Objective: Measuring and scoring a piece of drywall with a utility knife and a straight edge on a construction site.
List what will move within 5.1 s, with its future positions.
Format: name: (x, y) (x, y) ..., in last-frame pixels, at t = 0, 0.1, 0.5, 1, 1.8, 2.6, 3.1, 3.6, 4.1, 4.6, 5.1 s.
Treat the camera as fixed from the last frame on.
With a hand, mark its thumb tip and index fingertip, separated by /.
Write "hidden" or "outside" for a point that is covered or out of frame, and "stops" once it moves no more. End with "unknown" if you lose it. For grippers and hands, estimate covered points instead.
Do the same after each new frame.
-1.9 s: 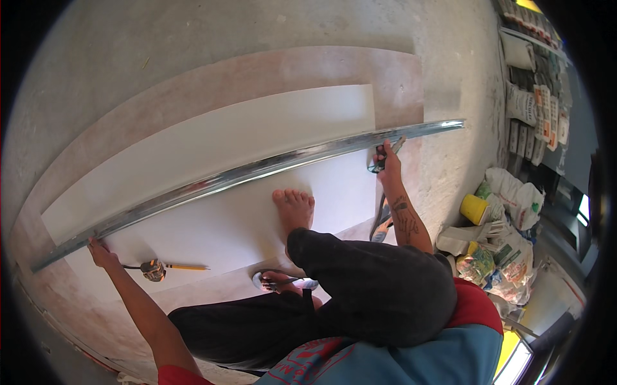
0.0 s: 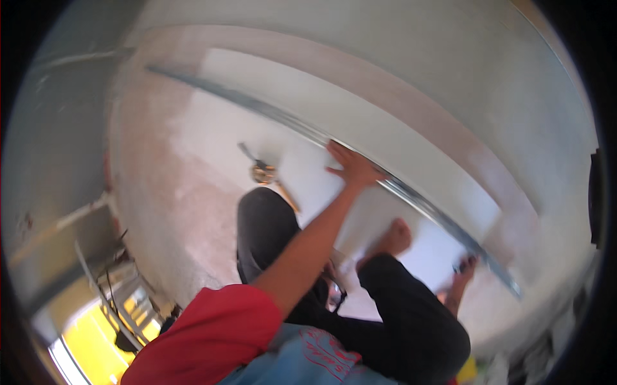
long metal straight edge: (359, 166) (338, 164) (369, 167) (345, 156) (321, 147) (332, 147) (339, 155) (355, 168) (370, 177) (328, 143) (322, 144)
green utility knife: (466, 264) (450, 247) (466, 270) (382, 156) (317, 139) (335, 142) (381, 171) (440, 212) (489, 251) (329, 117) (248, 103)
left hand: (388, 177)/(344, 140) (362, 169)/(315, 138) (376, 171)/(327, 138) (377, 172)/(334, 138) (367, 165)/(340, 137) (368, 169)/(340, 141) (379, 175)/(334, 144) (373, 177)/(322, 142) (373, 174)/(324, 139) (378, 174)/(332, 142) (381, 173)/(338, 146)
right hand: (468, 258)/(473, 253) (460, 247)/(458, 239) (476, 259)/(474, 257) (385, 165)/(378, 157) (324, 147)/(316, 126) (343, 154)/(343, 140) (397, 185)/(385, 166) (449, 224)/(442, 207) (494, 263)/(491, 247) (341, 133)/(332, 110) (262, 108)/(252, 100)

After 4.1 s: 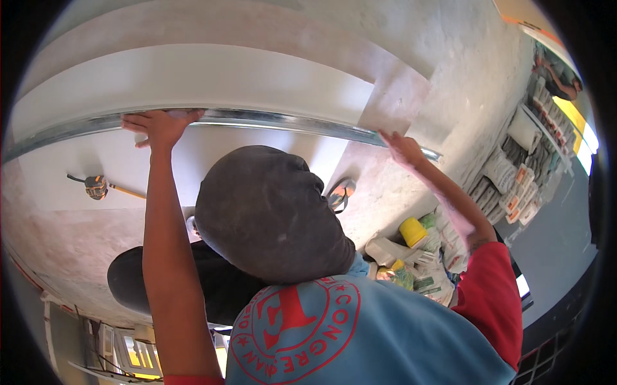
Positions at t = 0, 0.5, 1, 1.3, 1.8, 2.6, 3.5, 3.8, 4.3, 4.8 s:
long metal straight edge: (198, 116) (138, 111) (136, 112) (135, 111) (133, 109) (186, 115) (141, 114) (121, 118) (95, 127) (89, 131)
green utility knife: (380, 136) (115, 93) (53, 131) (53, 131) (105, 113) (414, 147) (92, 86) (91, 87) (105, 87) (19, 143)
left hand: (200, 112)/(134, 108) (203, 111)/(141, 106) (207, 108)/(151, 105) unknown
right hand: (391, 147)/(381, 131) (134, 101)/(115, 83) (65, 126)/(55, 124) (63, 126)/(54, 125) (124, 115)/(109, 109) (425, 157)/(413, 142) (109, 114)/(105, 81) (108, 121)/(104, 85) (113, 116)/(108, 86) (24, 144)/(22, 136)

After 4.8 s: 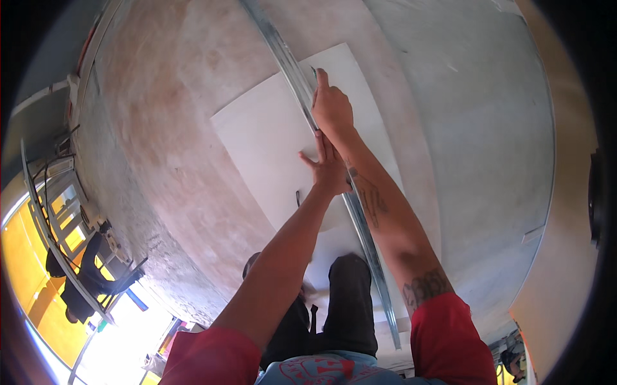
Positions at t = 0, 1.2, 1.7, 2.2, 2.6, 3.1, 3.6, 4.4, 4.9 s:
long metal straight edge: (358, 214) (354, 223) (357, 218) (357, 215) (350, 214) (349, 207) (369, 210) (421, 256) (436, 208)
green utility knife: (316, 75) (349, 165) (332, 104) (303, 72) (332, 136) (388, 277) (331, 348) (390, 368) hidden
left hand: (353, 178)/(339, 139) (349, 179)/(333, 137) (343, 173)/(333, 132) (351, 181)/(340, 144) (345, 175)/(330, 134) (347, 189)/(333, 133) (335, 130)/(323, 85) (412, 163)/(426, 163) (438, 166)/(443, 162)
right hand: (320, 94)/(325, 80) (355, 187)/(354, 165) (334, 134)/(338, 106) (310, 93)/(310, 73) (337, 157)/(337, 133) (386, 296)/(389, 277) (335, 344)/(327, 344) (390, 365)/(389, 365) outside

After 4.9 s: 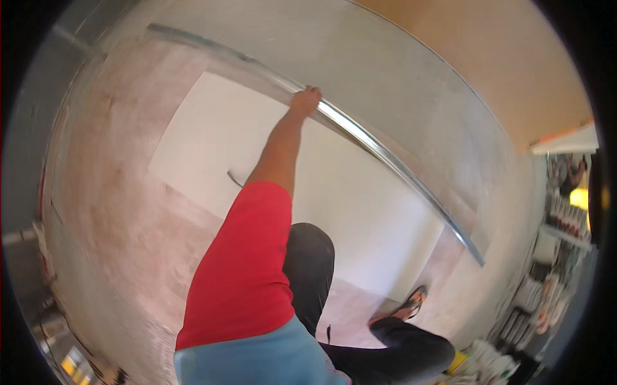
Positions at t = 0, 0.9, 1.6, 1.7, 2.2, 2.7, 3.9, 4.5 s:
green utility knife: hidden hidden (381, 170) (379, 166) (390, 159) (405, 176) (427, 252) (402, 266)
yellow and black tape measure: (250, 200) (250, 200) (205, 280) (207, 284) (210, 283) stops
yellow pencil: (275, 224) (275, 224) (225, 257) (226, 262) (230, 263) stops
drywall sheet: (308, 183) (308, 183) (308, 183) (308, 183) (308, 188) (316, 185) (347, 153) (320, 185)
left hand: (312, 98)/(312, 94) (279, 191)/(279, 163) (219, 273)/(215, 269) (226, 273)/(215, 267) (312, 167)/(321, 146) (346, 151)/(347, 141) (269, 164)/(265, 158) (264, 235)/(276, 219)
right hand: (490, 377)/(489, 382) (516, 327)/(521, 329) (384, 176)/(386, 161) (381, 172)/(383, 160) (386, 161)/(390, 155) (402, 178)/(405, 170) (443, 254)/(447, 249) (395, 277)/(397, 266)

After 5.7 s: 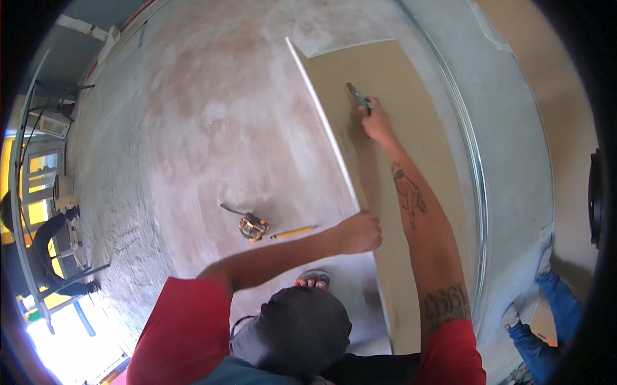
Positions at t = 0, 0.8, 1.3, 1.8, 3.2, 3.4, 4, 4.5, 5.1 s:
green utility knife: (360, 98) (321, 67) (318, 65) (334, 96) (405, 373) outside (405, 353) outside (445, 371)
drywall sheet: (405, 188) (408, 184) (409, 188) (409, 194) (399, 242) (398, 241) (406, 245) (421, 194) (421, 194)
narrow drywall strip: hidden hidden hidden hidden (352, 269) (351, 265) (353, 270) (349, 268) (370, 262)
left hand: (368, 242)/(365, 240) (369, 245)/(365, 246) (371, 245)/(366, 245) (370, 241)/(366, 240) (342, 201)/(357, 201) (338, 199)/(354, 198) (339, 204)/(365, 215) (339, 197)/(360, 205) (354, 199)/(368, 199)
right hand: (361, 108)/(366, 99) (325, 77)/(325, 70) (325, 74)/(323, 63) (342, 110)/(339, 97) (404, 379)/(402, 368) outside (401, 358)/(404, 349) outside (437, 381)/(442, 375)

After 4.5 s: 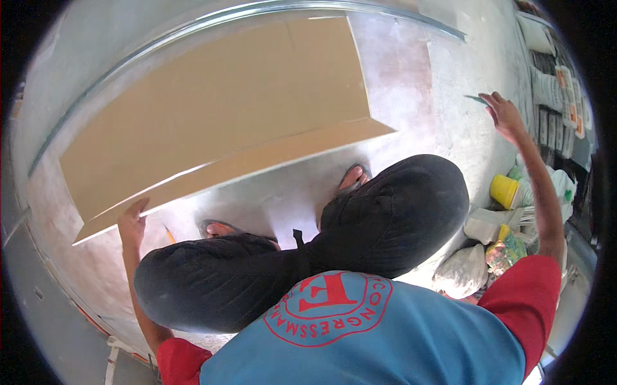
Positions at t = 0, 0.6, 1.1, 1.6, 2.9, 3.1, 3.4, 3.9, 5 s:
green utility knife: (481, 101) (420, 41) (361, 60) (376, 86) (247, 39) (224, 95) (202, 183) (202, 174) (202, 174)
yellow and black tape measure: (178, 265) (178, 265) (178, 265) (178, 265) (178, 265) (178, 265) (174, 263) (139, 227) (219, 118)
narrow drywall strip: (236, 168) (214, 157) (178, 140) (156, 179) (131, 148) stops
left hand: (139, 214)/(142, 195) (142, 197)/(144, 181) (142, 157)/(138, 141) (150, 201)/(147, 197) (128, 192)/(117, 185) (179, 253)/(166, 251) (188, 256)/(164, 255) (134, 219)/(146, 218) (88, 169)/(96, 162)
right hand: (490, 107)/(483, 97) (433, 57)/(429, 46) (367, 76)/(376, 63) (379, 93)/(384, 83) (251, 55)/(249, 42) (232, 129)/(227, 123) (196, 191)/(176, 179) (146, 235)/(134, 220) (236, 102)/(240, 97)

